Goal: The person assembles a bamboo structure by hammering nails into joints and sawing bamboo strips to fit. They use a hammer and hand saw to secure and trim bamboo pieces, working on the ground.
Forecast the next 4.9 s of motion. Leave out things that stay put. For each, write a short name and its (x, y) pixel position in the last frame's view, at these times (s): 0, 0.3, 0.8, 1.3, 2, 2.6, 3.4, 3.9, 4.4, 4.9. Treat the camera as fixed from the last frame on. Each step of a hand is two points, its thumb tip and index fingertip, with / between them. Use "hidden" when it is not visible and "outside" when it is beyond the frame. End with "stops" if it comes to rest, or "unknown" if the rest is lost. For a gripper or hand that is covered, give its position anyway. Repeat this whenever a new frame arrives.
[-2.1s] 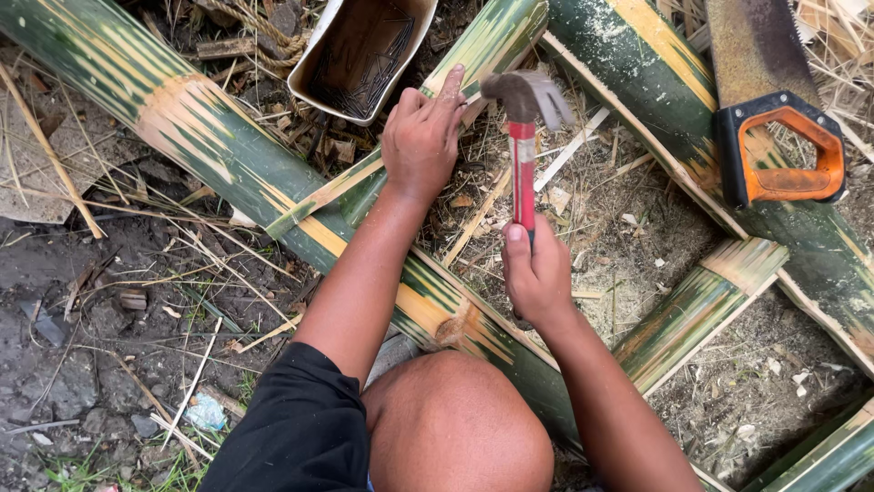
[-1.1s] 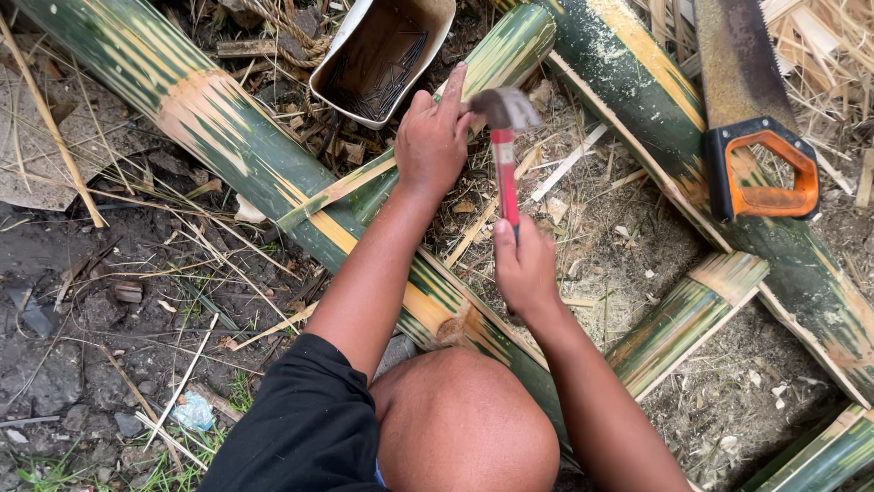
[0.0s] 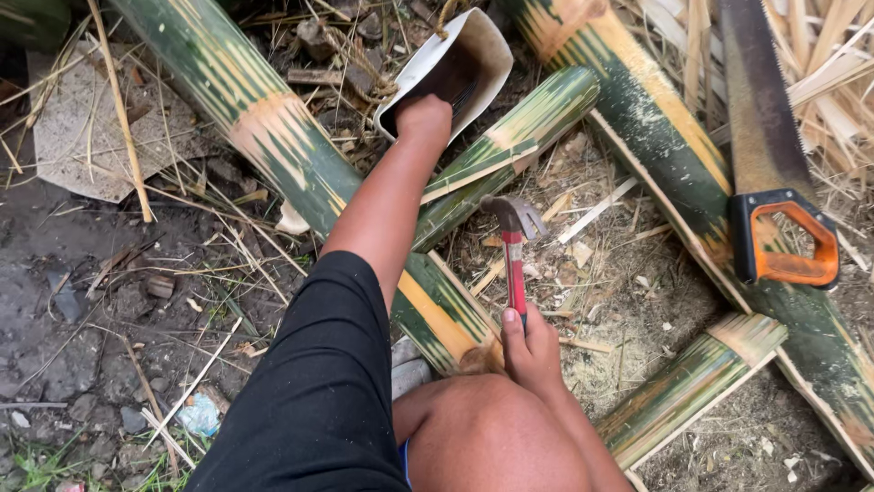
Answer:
red-handled claw hammer: (515, 280) (515, 288) (515, 291) (525, 288) (516, 290) (429, 283) (434, 279) (434, 274) (433, 271) (423, 276)
thin bamboo strip: (444, 187) (444, 187) (444, 187) (444, 187) (444, 187) (416, 205) (409, 204) (415, 196) (408, 193) (406, 193)
small metal nail: hidden hidden hidden (434, 108) (381, 174) (328, 238) (340, 232) (348, 227) (346, 225) hidden
left hand: (434, 125)/(436, 123) (428, 125)/(431, 118) (423, 115)/(432, 111) (427, 101)/(445, 91) (425, 122)/(433, 94) (314, 225)/(316, 216) (334, 238)/(314, 208) (343, 227)/(343, 216) (343, 229)/(340, 220) (345, 233)/(338, 223)
right hand: (509, 312)/(508, 328) (508, 319)/(509, 331) (511, 327)/(510, 332) (521, 324)/(516, 336) (513, 326)/(514, 338) (434, 316)/(449, 314) (436, 312)/(448, 311) (438, 308)/(453, 312) (437, 306)/(454, 310) (424, 305)/(437, 305)

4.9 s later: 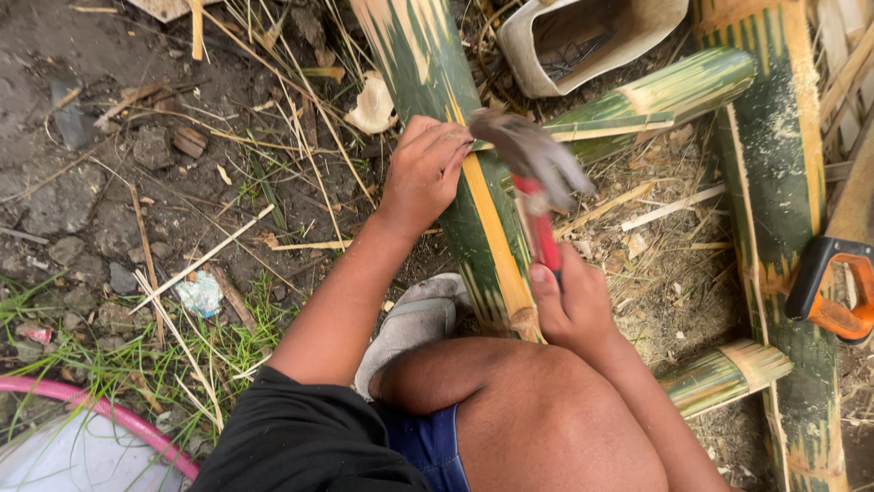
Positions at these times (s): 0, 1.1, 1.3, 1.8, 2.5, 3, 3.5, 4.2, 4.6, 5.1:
red-handled claw hammer: (541, 232) (522, 216) (569, 229) (633, 251) (652, 254) (650, 258) (655, 253) (536, 249) (546, 248) (548, 241)
thin bamboo strip: (563, 133) (562, 133) (585, 133) (614, 134) (614, 134) (614, 134) (614, 134) (467, 189) (462, 183) (459, 180)
small metal nail: hidden hidden hidden hidden hidden (623, 26) (568, 82) (480, 172) (489, 172) (485, 168)
left hand: (466, 152)/(467, 137) (464, 151)/(464, 139) (463, 150)/(480, 121) (578, 53)/(576, 50) (600, 36)/(600, 39) (619, 18)/(631, 18) (610, 75)/(608, 72) (466, 181)/(475, 160) (475, 176)/(482, 164) (466, 177)/(479, 163)
right hand: (537, 265)/(539, 266) (529, 256)/(548, 267) (567, 269)/(568, 280) (625, 287)/(605, 307) (643, 286)/(622, 302) (642, 292)/(621, 307) (645, 285)/(623, 298) (541, 283)/(546, 285) (546, 281)/(557, 289) (549, 275)/(560, 293)

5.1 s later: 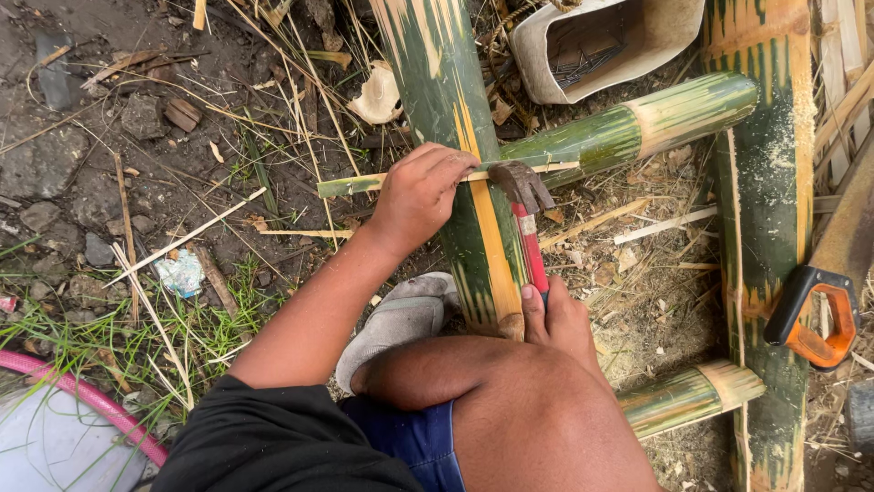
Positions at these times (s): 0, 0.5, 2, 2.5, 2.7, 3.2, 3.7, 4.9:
red-handled claw hammer: (531, 251) (531, 253) (543, 255) (758, 350) (812, 423) outside (830, 479) (843, 398)
thin bamboo strip: (448, 176) (447, 178) (456, 186) (624, 169) (756, 298) (824, 448) (708, 446) (649, 375)
left hand: (456, 175)/(471, 162) (466, 184)/(478, 165) (468, 186)/(469, 150) (598, 196)/(591, 167) (765, 280)/(741, 257) (799, 446)/(778, 423) (691, 443)/(694, 424) (666, 372)/(649, 364)
right hand: (528, 286)/(537, 306) (526, 285)/(537, 302) (552, 287)/(575, 290) (697, 386)/(711, 384) (733, 459)/(758, 423) outside outside/(799, 486) (846, 419)/(841, 411)

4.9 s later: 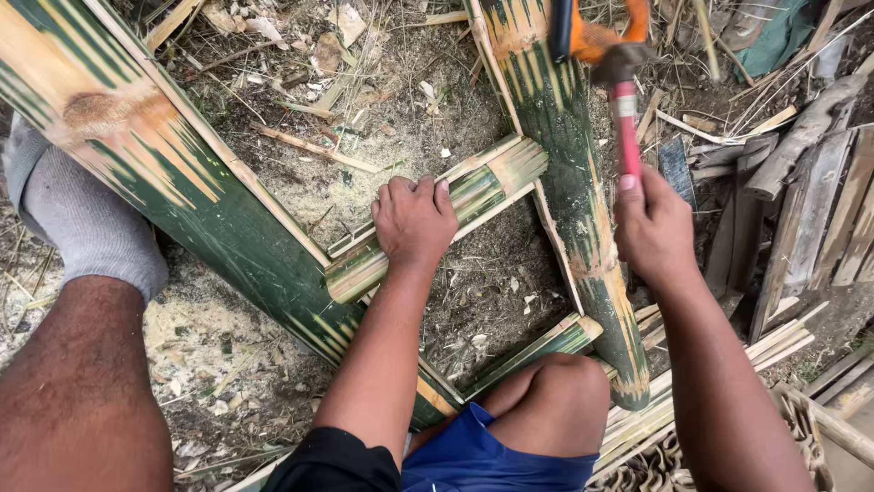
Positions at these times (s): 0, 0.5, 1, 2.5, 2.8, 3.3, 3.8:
red-handled claw hammer: (628, 148) (596, 171) (603, 154) (533, 160) (516, 162) (574, 84) (574, 77)
right hand: (629, 172)/(629, 168) (594, 196)/(602, 198) (597, 175)/(611, 185) (540, 186)/(547, 160) (523, 185)/(532, 159) (573, 107)/(584, 105) (586, 108)/(607, 113)

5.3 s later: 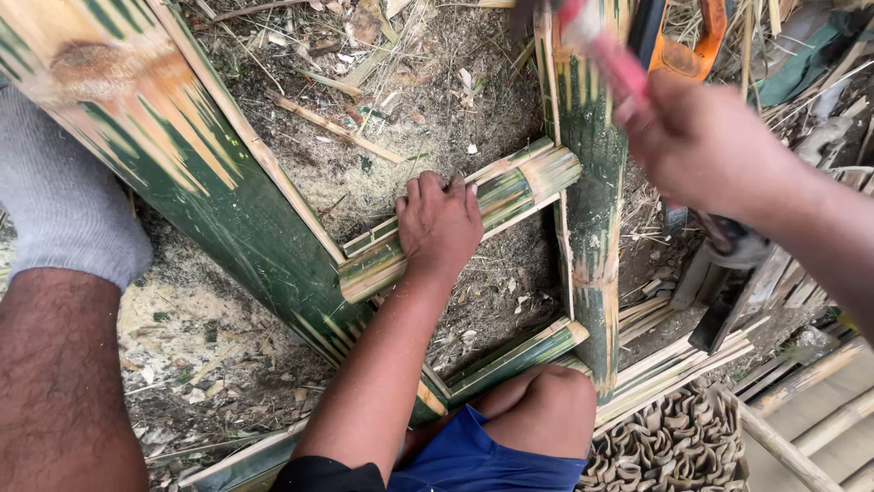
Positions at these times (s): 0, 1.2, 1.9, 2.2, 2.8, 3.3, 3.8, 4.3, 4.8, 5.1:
red-handled claw hammer: (631, 89) (599, 149) (387, 183) (323, 155) (432, 166) (408, 147) (417, 162) (439, 161) (427, 198) (459, 166)
thin bamboo strip: (447, 194) (451, 185) (452, 168) (451, 158) (460, 167) stops
left hand: (471, 189)/(456, 182) (473, 184)/(456, 187) (481, 182)/(448, 158) (478, 185)/(446, 152) (484, 213)/(447, 164) (482, 216)/(441, 159) (483, 218)/(446, 173) (476, 221)/(449, 173) (476, 222)/(460, 185) (482, 224)/(451, 169)
right hand: (620, 112)/(632, 131) (610, 178)/(623, 183) (390, 232)/(418, 195) (330, 238)/(371, 169) (453, 193)/(472, 194) (408, 188)/(427, 189) (439, 191)/(460, 186) (455, 193)/(471, 180) (444, 226)/(449, 190) (473, 200)/(495, 202)

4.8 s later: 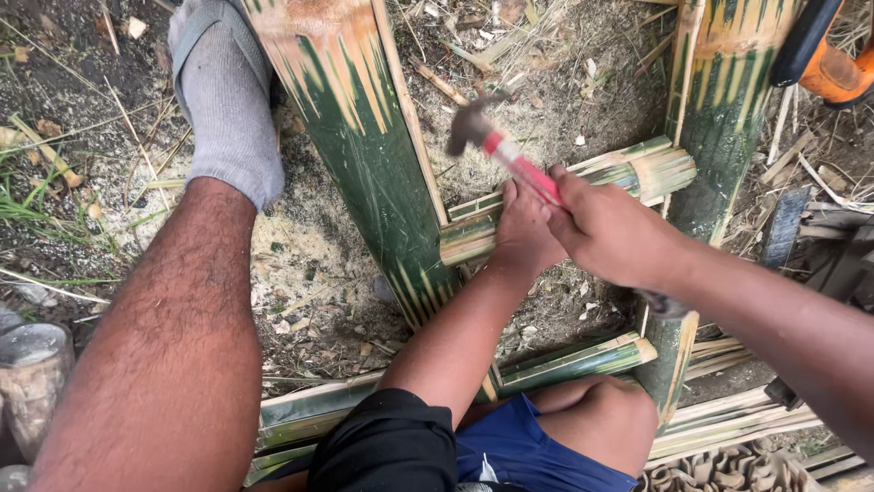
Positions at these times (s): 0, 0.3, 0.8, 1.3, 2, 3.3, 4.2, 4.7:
red-handled claw hammer: (544, 187) (582, 160) (648, 131) (705, 63) (646, 114) (522, 268) (536, 258) (536, 258)
thin bamboo strip: (560, 178) (559, 177) (563, 182) (561, 178) (548, 180) (537, 156) (582, 141) (582, 141)
left hand: (567, 225)/(555, 189) (574, 227)/(550, 171) (558, 236)/(516, 180) (552, 234)/(513, 181) (549, 233)/(511, 184) (507, 206)/(498, 155) (503, 198)/(536, 126) (515, 180)/(553, 105)
right hand: (553, 217)/(560, 185) (587, 194)/(606, 201) (646, 156)/(671, 184) (681, 76)/(689, 94) (626, 161)/(646, 167) (498, 258)/(511, 261) (586, 212)/(642, 215) (591, 210)/(633, 209)

